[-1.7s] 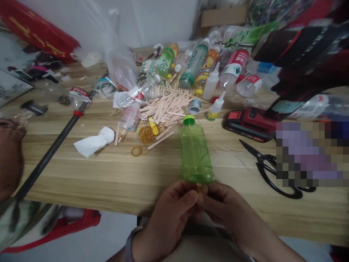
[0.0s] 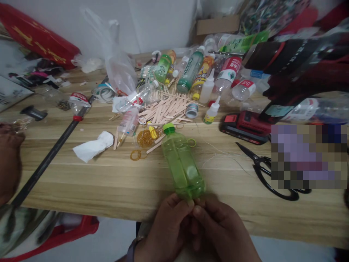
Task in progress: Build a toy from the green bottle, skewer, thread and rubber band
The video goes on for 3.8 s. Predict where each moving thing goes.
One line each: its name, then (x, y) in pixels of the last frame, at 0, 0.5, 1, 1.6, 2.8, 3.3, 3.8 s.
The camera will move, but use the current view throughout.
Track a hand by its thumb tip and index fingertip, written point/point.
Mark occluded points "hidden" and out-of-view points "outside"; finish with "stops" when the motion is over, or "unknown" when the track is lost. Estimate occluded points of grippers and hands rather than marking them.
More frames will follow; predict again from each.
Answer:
green plastic bottle with skewer: (183, 164) (178, 160) (181, 161) (172, 149) (139, 146) (141, 147) (136, 152)
left hand: (194, 199)/(198, 212) (186, 197)/(192, 207) (172, 171)/(196, 163) (171, 149)/(185, 145) (142, 153)/(132, 143) (140, 155)/(132, 150) (174, 168)/(182, 155)
right hand: (188, 201)/(194, 228) (192, 199)/(194, 224) (186, 203)/(187, 224) (184, 177)/(186, 192) unknown

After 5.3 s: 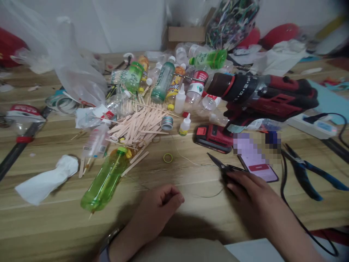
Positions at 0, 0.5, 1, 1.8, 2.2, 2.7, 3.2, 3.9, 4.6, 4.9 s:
black scissors: (228, 170) (230, 185) (233, 207) (203, 207) (204, 204) (204, 205) (204, 205) (207, 210) (209, 212) (208, 213)
thin pale thread: (201, 195) (196, 182) (194, 175) (195, 176) (196, 176) (196, 181) (197, 183) (191, 186) (192, 191) (192, 207)
left hand: (183, 196)/(179, 207) (175, 181)/(171, 194) (176, 179)/(174, 187) (180, 188)/(181, 202) (181, 191)/(181, 206) (180, 198)/(177, 213) (183, 204)/(179, 217) (183, 207)/(177, 228) (187, 218)/(178, 239) (187, 220)/(177, 240)

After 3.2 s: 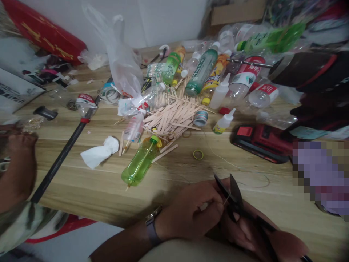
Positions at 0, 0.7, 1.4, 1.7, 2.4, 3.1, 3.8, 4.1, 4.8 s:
black scissors: (248, 215) (255, 222) (256, 225) (255, 226) (274, 187) stops
yellow-green ring: (198, 154) (198, 154) (198, 154) (198, 154) (198, 154) (198, 154) (198, 154) (200, 156) (197, 169)
thin pale thread: (234, 188) (233, 189) (234, 196) (234, 213) (218, 196) (212, 181) hidden hidden (201, 175)
left hand: (220, 206)/(214, 218) (226, 210)/(216, 228) (227, 223)/(215, 239) (228, 224)/(215, 240) (210, 199)/(206, 216) (203, 194)/(202, 173) (198, 181)/(199, 189) (198, 174)/(194, 180) (199, 174)/(196, 179)
right hand: (309, 247)/(227, 225) (315, 246)/(229, 220) (305, 239)/(229, 227) (298, 240)/(224, 223) (268, 193)/(264, 179) (219, 197)/(213, 202) (214, 165)/(209, 173) (209, 157)/(200, 161) (205, 171)/(199, 178)

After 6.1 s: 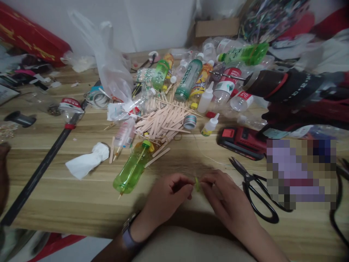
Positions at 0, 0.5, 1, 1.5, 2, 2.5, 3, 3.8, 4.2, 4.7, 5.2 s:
thin pale thread: (196, 183) (198, 190) (196, 184) (199, 192) (196, 185) (195, 192) (201, 190) (198, 185) (198, 188) stops
left hand: (192, 187)/(193, 187) (195, 191)/(199, 192) (193, 188)/(192, 197) (201, 193)/(201, 197) (195, 188)/(193, 192) (190, 193)/(194, 196) (195, 193)/(198, 198) (200, 183)/(192, 191) (201, 184)/(194, 191) stops
right hand: (204, 182)/(201, 187) (207, 189)/(200, 192) (211, 193)/(200, 195) (208, 188)/(198, 191) (200, 188)/(195, 195) (202, 196)/(193, 200) (204, 193)/(203, 203) (202, 190)/(199, 188) (203, 188)/(199, 192) (202, 190)/(199, 189) (202, 190)/(198, 193)

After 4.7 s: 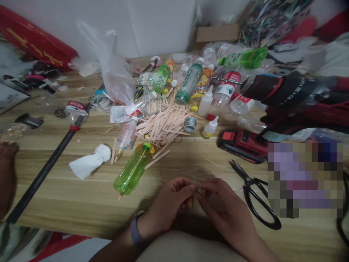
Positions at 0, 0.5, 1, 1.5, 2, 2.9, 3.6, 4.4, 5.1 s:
yellow-green ring: (198, 191) (199, 190) (199, 189) (195, 190) (197, 198) (202, 213) (201, 219) (203, 194) (194, 193)
thin pale thread: (197, 189) (196, 192) (198, 188) (198, 187) (204, 191) (204, 212) (201, 219) (197, 200) (199, 189)
left hand: (199, 186)/(194, 193) (200, 187)/(194, 194) (198, 187)/(194, 187) (201, 198)/(203, 189) (196, 196)/(200, 191) (186, 210)/(194, 219) (188, 222)/(195, 234) (196, 200)/(196, 206) (189, 197)/(193, 201)
right hand: (200, 192)/(198, 191) (201, 193)/(197, 195) (208, 192)/(206, 198) (205, 194)/(203, 199) (212, 188)/(214, 196) (216, 207)/(213, 218) (214, 225)/(207, 243) (205, 219)/(204, 240) (211, 198)/(208, 205)

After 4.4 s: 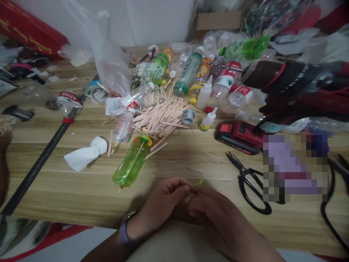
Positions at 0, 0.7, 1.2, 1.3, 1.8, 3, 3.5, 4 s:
yellow-green ring: (200, 183) (191, 183) (195, 190) (195, 191) (197, 193) (193, 192) (193, 187) (195, 189)
thin pale thread: (194, 188) (196, 179) (198, 183) (198, 182) (191, 180) (186, 181) (189, 177) (187, 176)
left hand: (193, 189)/(193, 194) (186, 186)/(190, 190) (187, 185)/(182, 194) (187, 185)/(182, 194) (190, 186)/(195, 191) (185, 181)/(189, 169) (184, 181)/(184, 185) (187, 193)/(191, 190)
right hand: (201, 206)/(200, 225) (208, 186)/(205, 193) (195, 172)/(200, 178) (195, 171)/(199, 175) (187, 178)/(191, 180) (194, 183)/(193, 188) (197, 178)/(197, 184) (195, 178)/(197, 187)

